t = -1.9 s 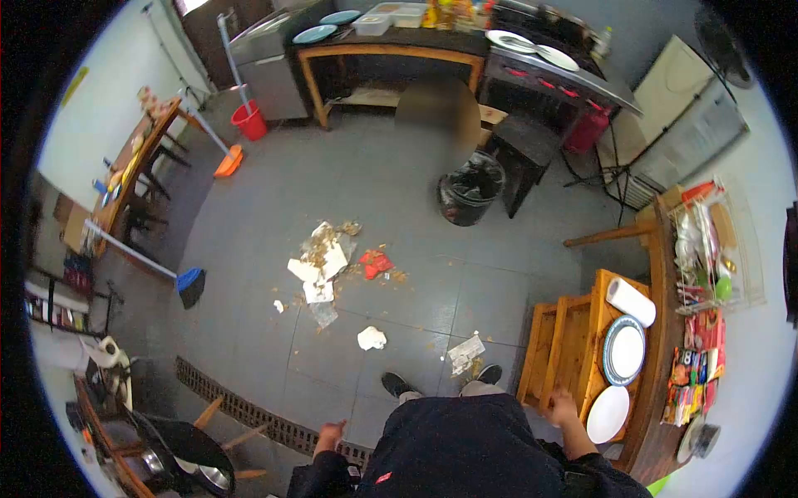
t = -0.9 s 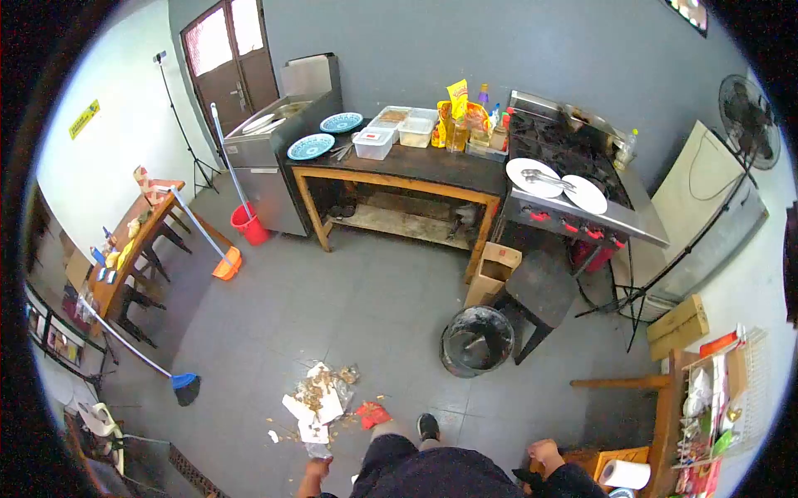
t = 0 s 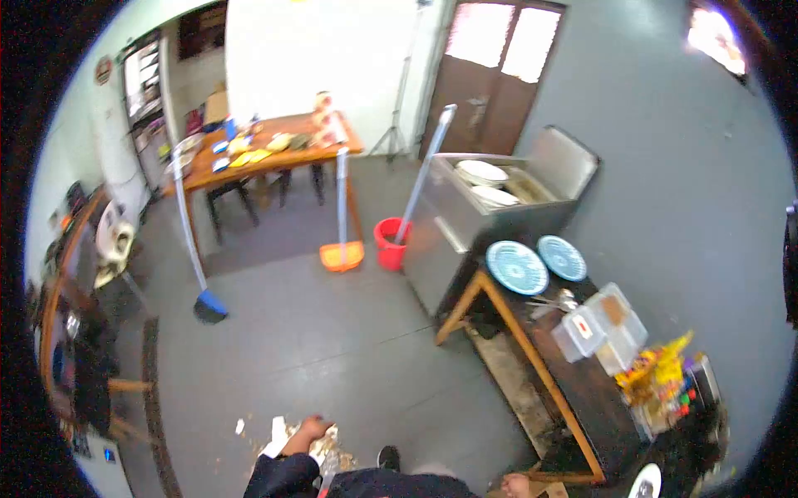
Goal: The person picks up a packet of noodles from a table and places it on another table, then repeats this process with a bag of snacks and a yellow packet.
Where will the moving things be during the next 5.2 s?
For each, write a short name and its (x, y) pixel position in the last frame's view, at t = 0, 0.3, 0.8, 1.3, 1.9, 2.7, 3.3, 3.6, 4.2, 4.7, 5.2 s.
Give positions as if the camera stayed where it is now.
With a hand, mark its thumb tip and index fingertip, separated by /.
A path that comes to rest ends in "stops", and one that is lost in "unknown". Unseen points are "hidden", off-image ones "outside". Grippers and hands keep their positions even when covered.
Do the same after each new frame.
clear bag of dry pasta: (279, 142) (279, 142) (279, 142) (279, 142) (279, 142) (273, 140) (211, 165) (170, 212) (140, 309) (103, 406) hidden
left hand: (334, 424)/(322, 423) (318, 420)/(307, 423) (306, 394)/(298, 403) (272, 348)/(273, 360) (226, 250)/(220, 259) (227, 224)/(224, 233) (204, 182)/(202, 187) (161, 216)/(166, 218) (136, 323)/(136, 324) (106, 429)/(99, 422) unknown
right hand: (506, 479)/(503, 478) (494, 435)/(491, 437) (444, 291)/(447, 293) (373, 249)/(375, 252) (274, 143)/(277, 138) (278, 134)/(277, 132) (209, 155)/(205, 159) (165, 199)/(163, 203) (128, 289)/(118, 302) (88, 397)/(89, 407) unknown

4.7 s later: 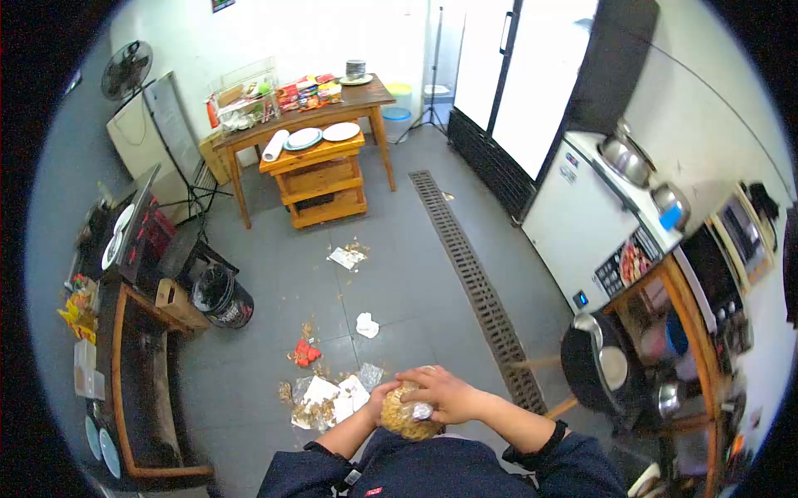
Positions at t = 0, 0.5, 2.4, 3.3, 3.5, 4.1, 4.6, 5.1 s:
clear bag of dry pasta: (409, 412) (363, 240) (295, 74) hidden hidden hidden hidden hidden
left hand: (394, 379)/(422, 381) (345, 212)/(369, 216) (287, 180)/(282, 188) (372, 285)/(386, 295) (437, 302)/(446, 303) (455, 376)/(466, 377) (475, 376)/(477, 370) outside
right hand: (431, 413)/(402, 400) (370, 217)/(354, 213) (299, 70)/(303, 64) (369, 165)/(368, 166) (340, 181)/(340, 183) (304, 261)/(303, 268) (273, 397)/(270, 398) (266, 485)/(263, 479)

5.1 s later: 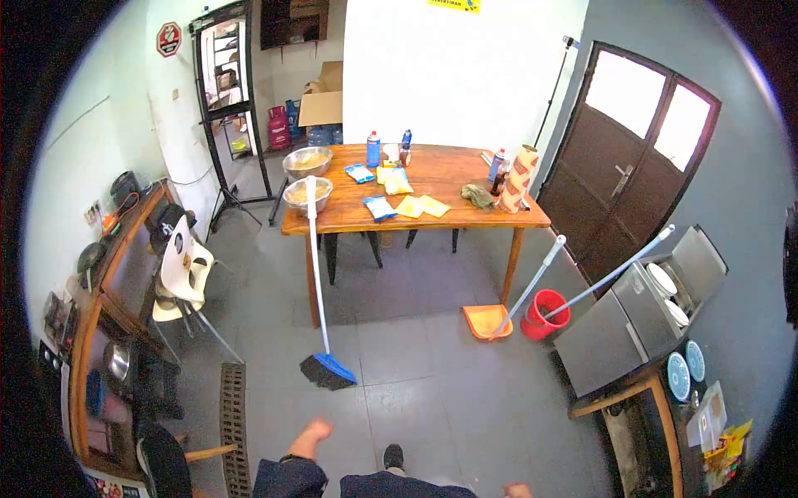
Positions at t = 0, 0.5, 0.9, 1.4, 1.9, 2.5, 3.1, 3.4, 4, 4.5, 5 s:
clear bag of yellow-orange crumbs: (398, 184) (398, 184) (398, 184) (398, 184) (391, 181) (418, 167) (410, 220) (389, 272) (337, 485) outside hidden
left hand: (333, 429)/(324, 422) (373, 364)/(358, 364) (382, 365)/(369, 369) (357, 303)/(346, 309) (334, 303)/(329, 312) (371, 220)/(358, 218) (419, 226)/(396, 228) (405, 280)/(374, 287) (352, 471)/(336, 493) outside unknown
right hand: (501, 480)/(504, 483) (534, 431)/(538, 433) (531, 319)/(532, 321) (433, 195)/(434, 191) (400, 185)/(395, 173) (428, 160)/(421, 162) (425, 210)/(402, 212) (398, 260)/(374, 268) (337, 456)/(325, 476) outside unknown

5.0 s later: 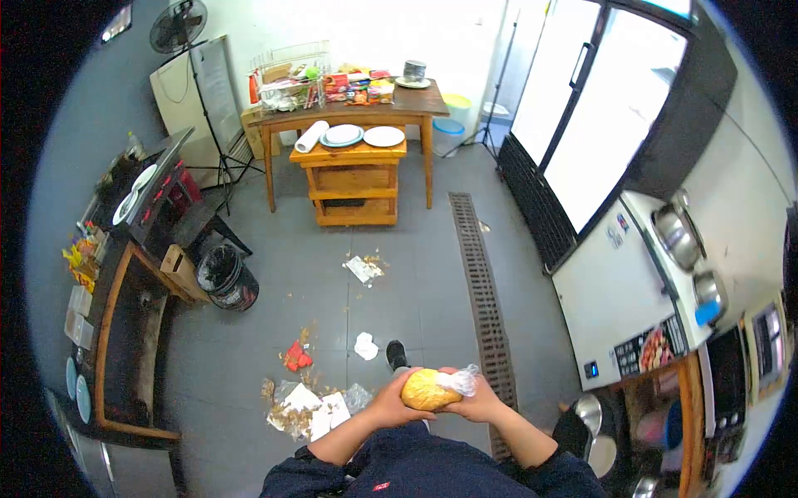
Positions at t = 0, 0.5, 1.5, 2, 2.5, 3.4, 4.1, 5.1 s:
clear bag of yellow-orange crumbs: (430, 390) (383, 189) hidden hidden (366, 57) hidden hidden hidden
left hand: (431, 413)/(423, 371) (389, 211)/(382, 196) unknown
right hand: (442, 409)/(441, 376) (403, 218)/(400, 204) unknown

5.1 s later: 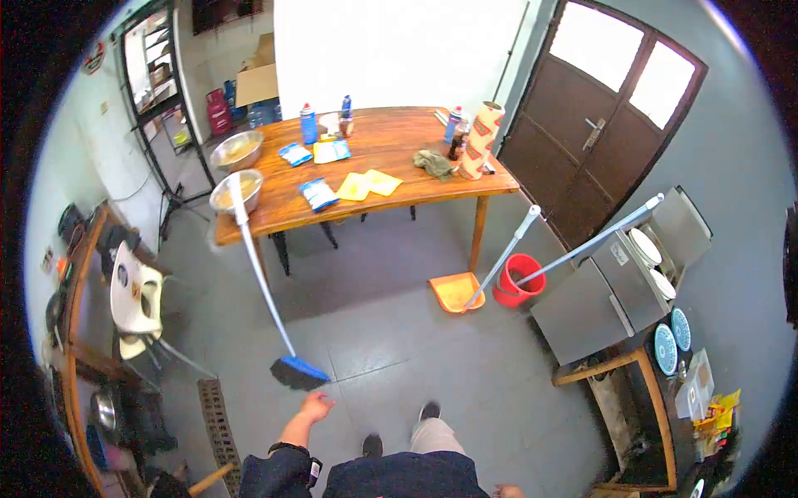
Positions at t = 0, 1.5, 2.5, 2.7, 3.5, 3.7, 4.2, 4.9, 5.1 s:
yellow and blue ForVita packet: (332, 151) (331, 145) (353, 146) (428, 143) (581, 348) (604, 376) (637, 417) outside outside
left hand: (334, 404)/(324, 397) (327, 148)/(320, 150) (351, 141)/(347, 137) (421, 133)/(423, 128) (594, 330)/(598, 328) (619, 361)/(623, 361) (649, 406)/(650, 408) outside outside
right hand: (492, 494)/(495, 488) (431, 171)/(433, 171) (482, 189)/(486, 188) (498, 188)/(502, 183) (593, 351)/(599, 353) (615, 382)/(620, 384) (658, 418)/(660, 421) outside outside

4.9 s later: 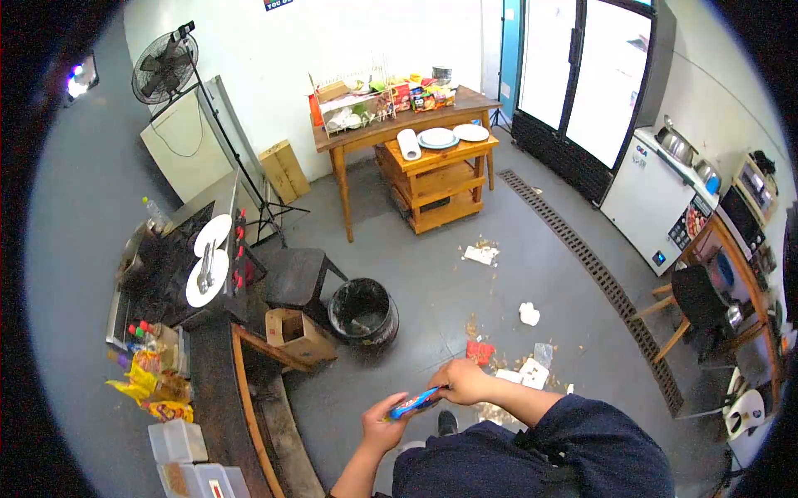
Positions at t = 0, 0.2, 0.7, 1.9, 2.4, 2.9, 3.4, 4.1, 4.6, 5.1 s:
yellow and blue ForVita packet: (416, 403) (416, 362) (408, 217) (402, 106) stops
white instant noodle packet: hidden hidden hidden (423, 66) (423, 66) (423, 66) (438, 83) (437, 83) (431, 71) (429, 71)
left hand: (406, 408)/(406, 399) (404, 360)/(404, 353) (389, 204)/(391, 202) (362, 147)/(357, 151) (375, 146)/(369, 151) (376, 154)/(370, 158) (378, 154)/(372, 158) (379, 157)/(373, 161) (378, 165)/(371, 169) (362, 197)/(363, 203)
right hand: (436, 396)/(433, 390) (430, 352)/(428, 345) (414, 200)/(415, 196) (406, 95)/(407, 94) (405, 99)/(409, 90) (437, 96)/(442, 91) (453, 106)/(453, 110) (441, 110)/(443, 113) (441, 93)/(444, 95) (434, 92)/(438, 91)

